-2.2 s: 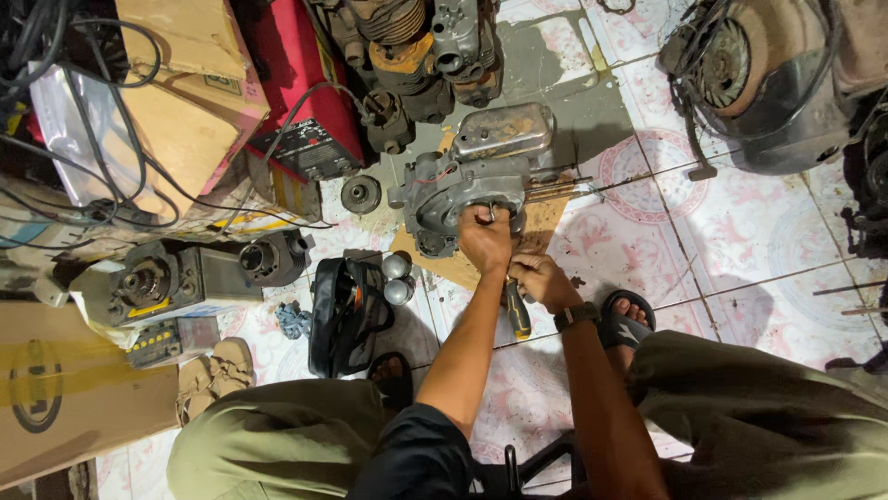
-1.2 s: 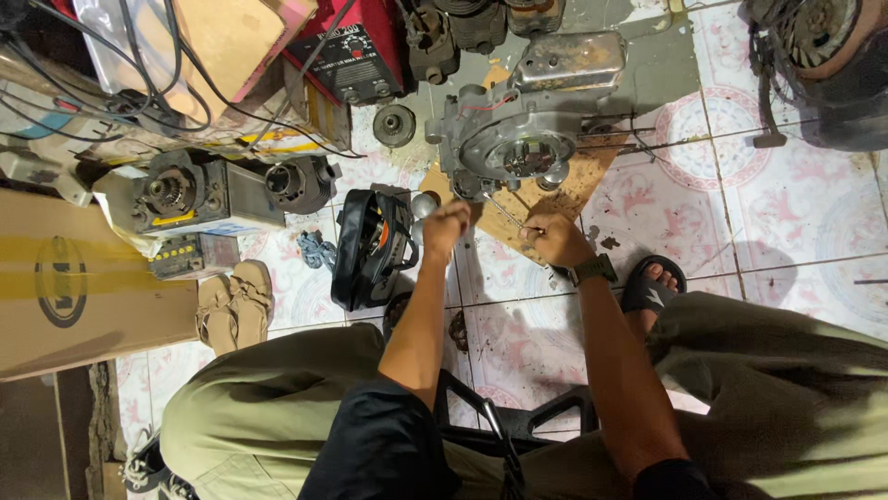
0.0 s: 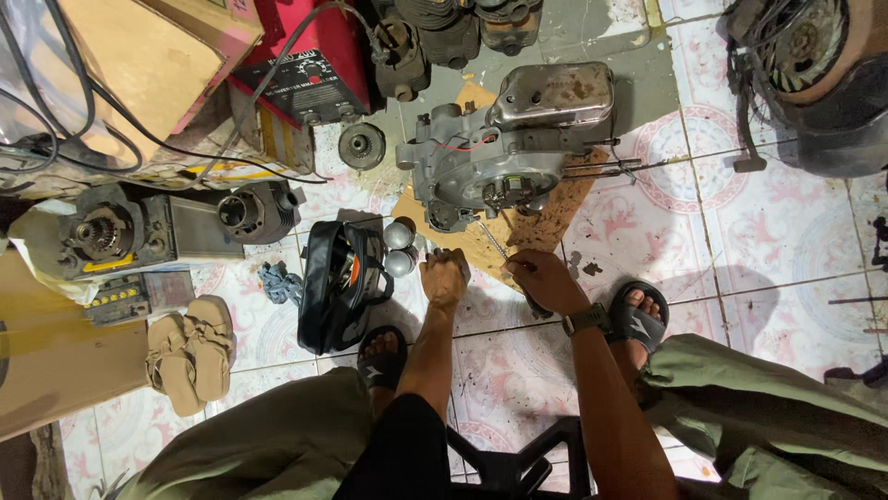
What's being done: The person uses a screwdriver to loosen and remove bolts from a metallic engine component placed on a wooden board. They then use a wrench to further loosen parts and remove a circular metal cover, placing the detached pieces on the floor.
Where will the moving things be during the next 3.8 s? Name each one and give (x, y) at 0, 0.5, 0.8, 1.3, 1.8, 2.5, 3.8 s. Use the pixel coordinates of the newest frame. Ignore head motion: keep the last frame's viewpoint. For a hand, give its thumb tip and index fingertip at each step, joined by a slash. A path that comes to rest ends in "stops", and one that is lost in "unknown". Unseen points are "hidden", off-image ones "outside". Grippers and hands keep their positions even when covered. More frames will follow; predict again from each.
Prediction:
black and yellow screwdriver: (516, 272) (519, 289) (540, 256) (579, 224) (589, 214) (610, 192) (557, 239)
round stator plate with coils and wire: (511, 190) (511, 190) (511, 190) (520, 197) (519, 193) (516, 198) (516, 229)
left hand: (458, 267)/(457, 266) (468, 260)/(464, 264) (477, 221)/(478, 228) (509, 180)/(504, 199) (505, 177)/(506, 196) (507, 185)/(499, 202) (506, 195)/(504, 196)
right hand: (511, 264)/(506, 260) (505, 266)/(503, 263) (538, 251)/(528, 261) (575, 225)/(576, 220) (569, 196)/(568, 204) (554, 181)/(555, 188) (544, 229)/(541, 222)

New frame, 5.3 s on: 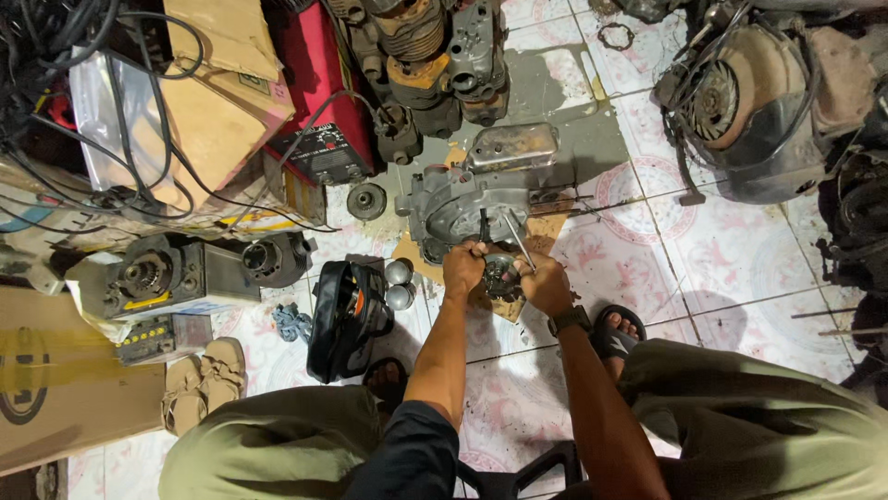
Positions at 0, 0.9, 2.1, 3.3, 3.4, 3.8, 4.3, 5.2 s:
black and yellow screwdriver: (531, 265) (515, 294) (536, 310) (542, 285) (562, 278) (605, 262) (605, 257) (571, 266)
round stator plate with coils and wire: (501, 275) (494, 320) (501, 307) (515, 275) (532, 271) (575, 254) (579, 250) (577, 242)
left hand: (478, 241)/(480, 253) (484, 296)/(480, 300) (509, 269)/(516, 266) (496, 272)/(499, 267) (512, 270)/(514, 264) (560, 255)/(558, 244) (564, 245)/(560, 236) (541, 267)/(546, 267)
right hand: (515, 265)/(512, 263) (504, 303)/(499, 307) (517, 286)/(524, 289) (537, 273)/(545, 276) (556, 265)/(560, 268) (598, 252)/(600, 255) (601, 248)/(603, 253) (565, 259)/(566, 266)

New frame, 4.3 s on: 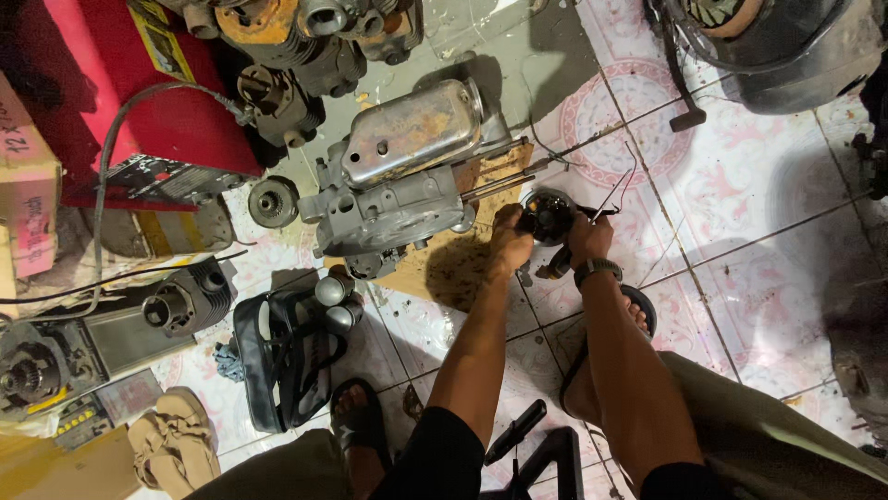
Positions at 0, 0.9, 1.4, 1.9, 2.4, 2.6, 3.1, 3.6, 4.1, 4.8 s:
black and yellow screwdriver: (580, 236) (536, 267) (432, 348) (363, 386) (287, 383) (297, 373) (301, 375) (310, 374) (390, 347) (391, 400)
metal socket wrench: hidden hidden hidden hidden hidden hidden hidden hidden (241, 373) (341, 342)
left hand: (527, 226)/(523, 209) (503, 261)/(510, 255) (400, 328)/(405, 311) (307, 374)/(299, 361) (301, 373)/(306, 358) (273, 385)/(273, 365) (285, 378)/(274, 366) (273, 374)/(271, 376) (236, 391)/(235, 391) (330, 374)/(325, 373)
right hand: (575, 215)/(579, 216) (528, 250)/(534, 253) (413, 332)/(415, 310) (350, 360)/(344, 338) (287, 380)/(279, 360) (308, 371)/(303, 365) (311, 372)/(305, 363) (314, 370)/(306, 352) (395, 357)/(394, 336) (366, 342)/(364, 344)

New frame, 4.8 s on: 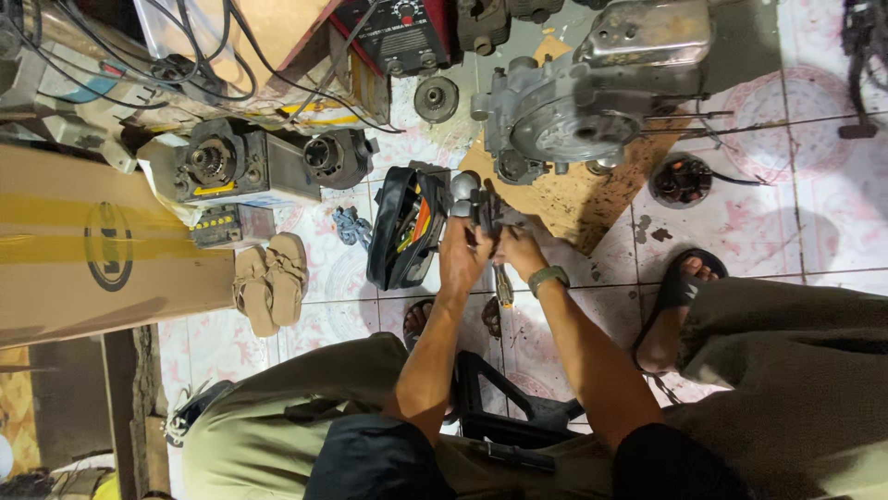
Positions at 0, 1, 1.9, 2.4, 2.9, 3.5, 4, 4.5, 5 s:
metal socket wrench: (487, 215) (532, 215) (535, 221) (535, 226) (532, 228) (530, 226) (532, 226) (531, 219) (532, 228)
left hand: (483, 229)/(477, 228) (533, 208)/(529, 213) (537, 200)/(529, 197) (535, 198)/(528, 195) (536, 196)/(528, 193) (536, 197)/(527, 198) (541, 194)/(529, 197) stops
right hand: (500, 229)/(491, 234) (531, 229)/(532, 228) (522, 230)/(527, 220) (524, 240)/(527, 226) (519, 242)/(528, 236) (528, 252)/(531, 243) (525, 252)/(534, 252) (536, 226)/(534, 238) (534, 230)/(532, 231)

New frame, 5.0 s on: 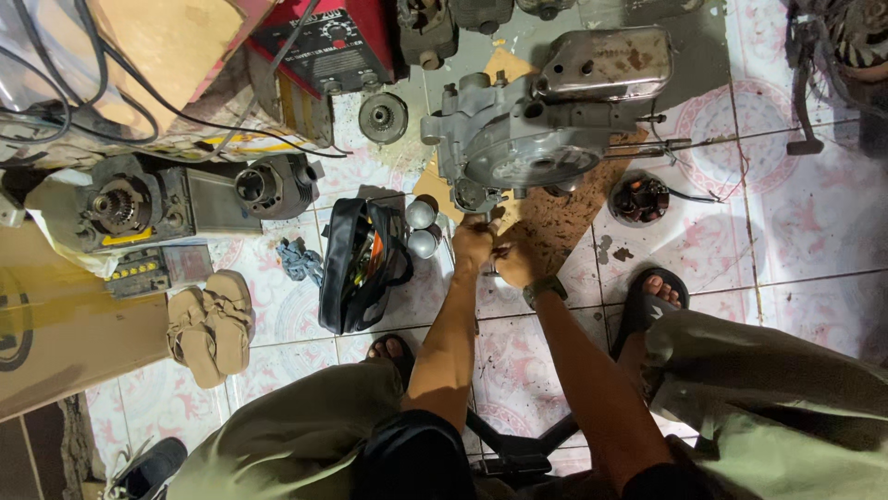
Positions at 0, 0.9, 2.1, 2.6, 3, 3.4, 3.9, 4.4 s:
metal socket wrench: (491, 256) (491, 253) (506, 286) (479, 262) (466, 250) stops
left hand: (501, 218)/(493, 220) (489, 222)/(496, 220) (455, 247)/(463, 254) (481, 231)/(476, 228) (469, 223)/(466, 218) (467, 222)/(459, 215) (467, 223)/(458, 213) (465, 221)/(456, 209)
right hand: (493, 259)/(492, 258) (496, 257)/(491, 253) (500, 280)/(506, 290) (476, 266)/(478, 261) (467, 260)/(464, 253) (460, 259)/(457, 250) stops

